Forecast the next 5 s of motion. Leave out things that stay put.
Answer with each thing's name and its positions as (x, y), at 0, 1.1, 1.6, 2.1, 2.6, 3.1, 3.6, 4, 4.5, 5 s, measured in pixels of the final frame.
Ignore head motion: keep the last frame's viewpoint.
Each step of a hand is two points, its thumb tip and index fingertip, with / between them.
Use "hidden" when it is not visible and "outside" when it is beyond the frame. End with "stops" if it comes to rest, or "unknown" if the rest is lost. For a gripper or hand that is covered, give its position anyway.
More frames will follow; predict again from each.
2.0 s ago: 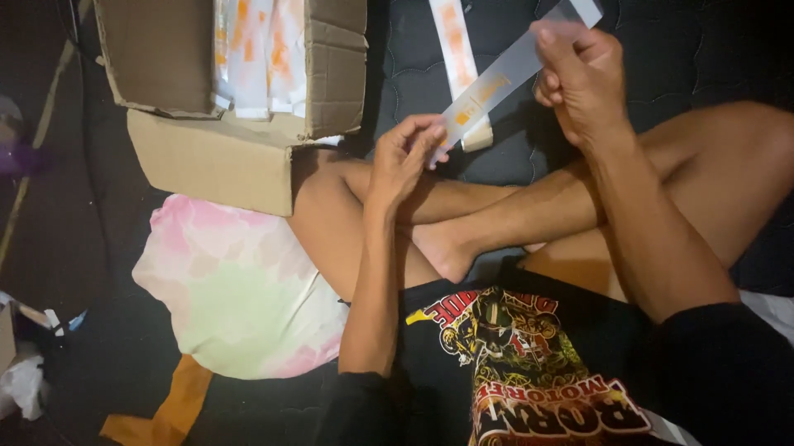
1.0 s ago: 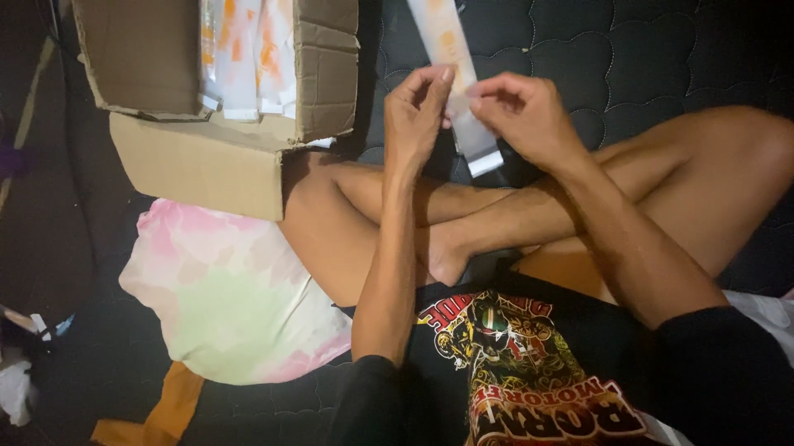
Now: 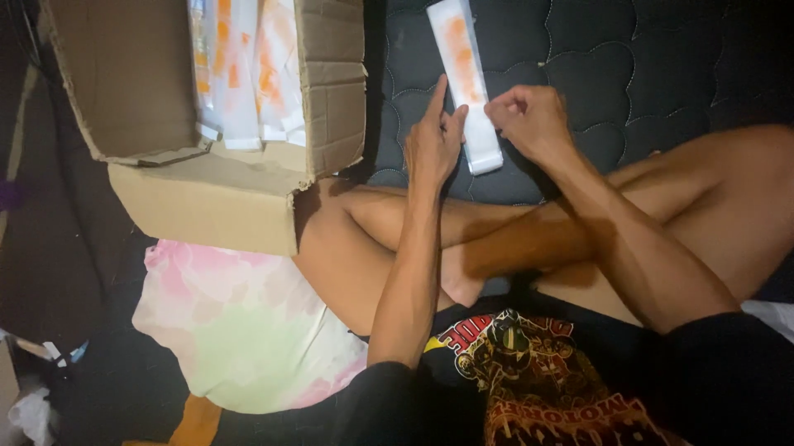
clear plastic sleeve with orange print: hidden hidden hidden (389, 135) (508, 126) (483, 158) (502, 88) (527, 102) (481, 113) (503, 113)
left hand: (463, 112)/(440, 80) (323, 98)/(302, 82) (310, 104)/(310, 108) (374, 156)/(382, 132) (485, 176)/(489, 163) (435, 129)/(454, 110) (411, 126)/(415, 106) (435, 137)/(434, 113) (409, 142)/(408, 130) (427, 144)/(385, 110)
right hand: (492, 111)/(493, 112) (347, 126)/(362, 43) (335, 122)/(354, 45) (442, 120)/(432, 76) (519, 119)/(510, 112) (497, 181)/(495, 177) (619, 84)/(515, 93) (530, 98)/(505, 93) (562, 81)/(547, 92) (603, 70)/(586, 64)

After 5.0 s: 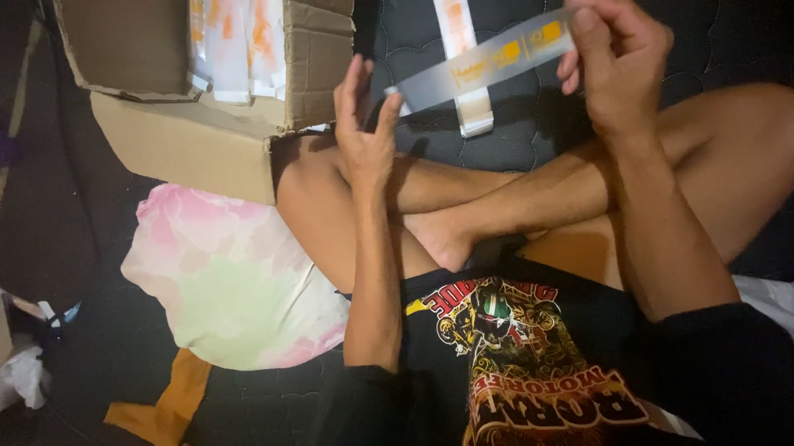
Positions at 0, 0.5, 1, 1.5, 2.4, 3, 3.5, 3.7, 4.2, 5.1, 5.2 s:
clear plastic sleeve with orange print: (481, 64) (488, 88) (467, 77) (500, 85) (463, 68) (468, 61) (547, 70) (477, 72) (468, 69) stops
left hand: (404, 98)/(362, 61) (461, 102)/(466, 101) (404, 108)/(406, 102) (424, 108)/(430, 99) (395, 99)/(386, 87) (379, 95)/(381, 84) (426, 92)/(430, 81) (383, 95)/(385, 84) (374, 96)/(381, 86) (367, 96)/(377, 86) (366, 98)/(375, 87)
right hand: (582, 16)/(566, 11) (552, 41)/(538, 35) (545, 27)/(534, 19) (463, 92)/(445, 77) (556, 19)/(524, 25) (565, 9)/(532, 15) (484, 75)/(465, 69) (561, 28)/(548, 16) (574, 15)/(548, 16) (565, 15)/(542, 19) (564, 18)/(544, 20)

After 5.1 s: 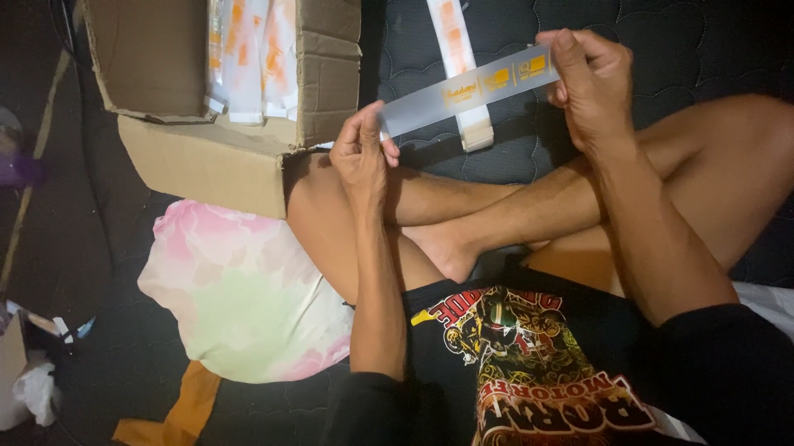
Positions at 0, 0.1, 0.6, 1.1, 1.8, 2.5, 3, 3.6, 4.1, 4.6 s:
clear plastic sleeve with orange print: (466, 90) (466, 92) (510, 184) (482, 132) (470, 99) (512, 84) (472, 94) (476, 85) (497, 89) (492, 91)
left hand: (373, 117)/(383, 107) (372, 118)/(381, 108) (482, 92)/(490, 89) (478, 83)/(487, 100) (424, 153)/(429, 149) (443, 107)/(454, 103) (396, 114)/(394, 116) (405, 107)/(399, 110) (420, 103)/(415, 102) (417, 108)/(413, 106)
right hand: (559, 41)/(539, 43) (559, 44)/(540, 45) (495, 117)/(489, 115) (493, 74)/(496, 88) (524, 17)/(521, 32) (453, 119)/(447, 144) (524, 70)/(507, 68) (533, 59)/(517, 62) (482, 93)/(477, 89) (485, 93)/(479, 90)

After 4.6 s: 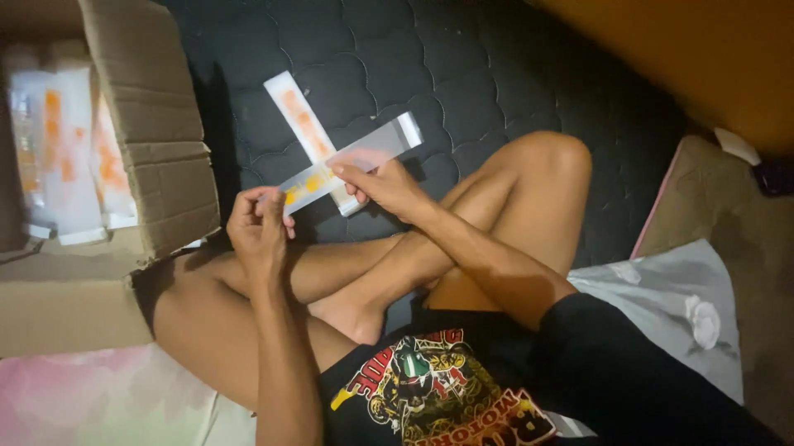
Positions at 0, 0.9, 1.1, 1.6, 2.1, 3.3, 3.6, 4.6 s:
clear plastic sleeve with orange print: (344, 165) (340, 167) (340, 164) (337, 159) (337, 154) (333, 155) (334, 151) (337, 184)
left hand: (276, 191)/(273, 189) (273, 201)/(273, 199) (272, 197)/(273, 195) (269, 194)/(271, 192) (270, 193)/(272, 190) (266, 197)/(273, 193) (267, 200)/(270, 192) (306, 194)/(301, 166)
right hand: (336, 169)/(332, 165) (329, 174)/(326, 169) (333, 157)/(338, 169) (346, 141)/(351, 157) (352, 134)/(360, 152) (372, 122)/(360, 126) (371, 122)/(365, 124) (331, 156)/(326, 137)

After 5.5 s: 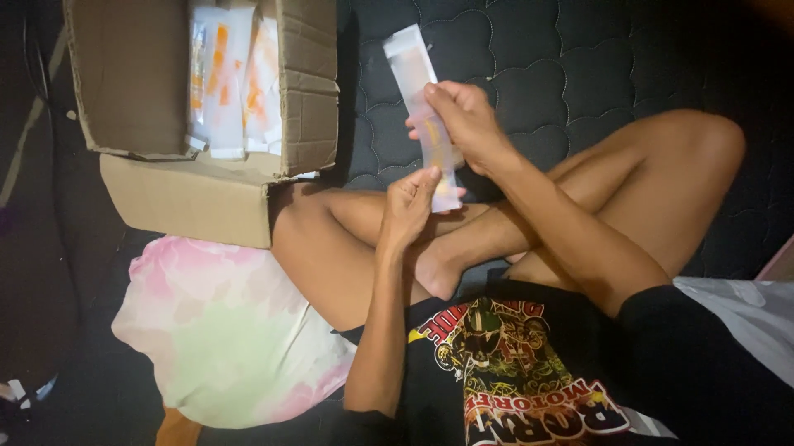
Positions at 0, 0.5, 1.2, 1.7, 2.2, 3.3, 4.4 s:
clear plastic sleeve with orange print: (429, 124) (414, 133) (401, 155) (414, 148) (436, 140) (396, 138) (455, 98)
left hand: (436, 172)/(450, 183) (378, 104)/(397, 83) (348, 155)/(361, 143) (411, 122)/(424, 119) (437, 142)/(440, 133) (355, 91)/(369, 51) (395, 144)/(398, 132)
right hand: (430, 93)/(417, 101) (425, 143)/(426, 154) (473, 128)/(469, 123) (442, 153)/(432, 126) (443, 143)/(437, 149) (438, 190)/(427, 167) (516, 55)/(508, 42)

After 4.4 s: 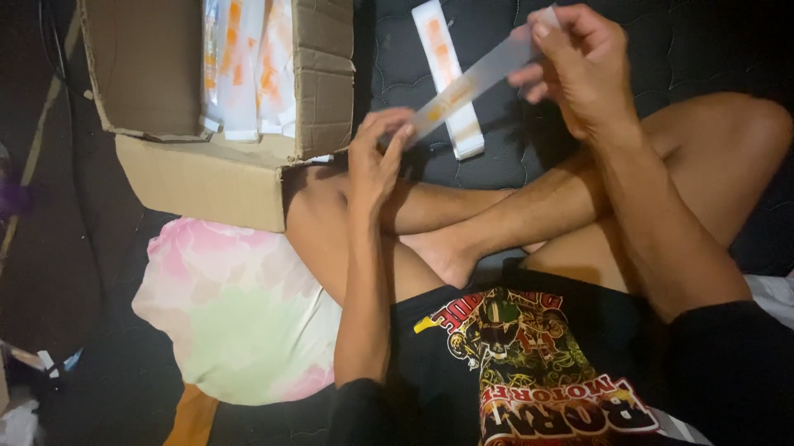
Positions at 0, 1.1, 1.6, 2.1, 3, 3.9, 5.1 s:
clear plastic sleeve with orange print: (473, 82) (450, 79) (445, 81) (434, 69) stops
clear plastic sleeve with orange print: hidden hidden hidden hidden hidden (308, 70) (456, 102)
left hand: (409, 131)/(412, 118) (445, 117)/(432, 101) (448, 118)/(433, 98) (416, 108)/(407, 85) (298, 117)/(291, 105) (313, 109)/(313, 81) (434, 171)/(432, 167)
right hand: (539, 33)/(532, 20) (504, 115)/(477, 95) (470, 111)/(468, 95) (468, 98)/(470, 79) (321, 135)/(341, 68) (363, 95)/(350, 71) (473, 59)/(468, 58)

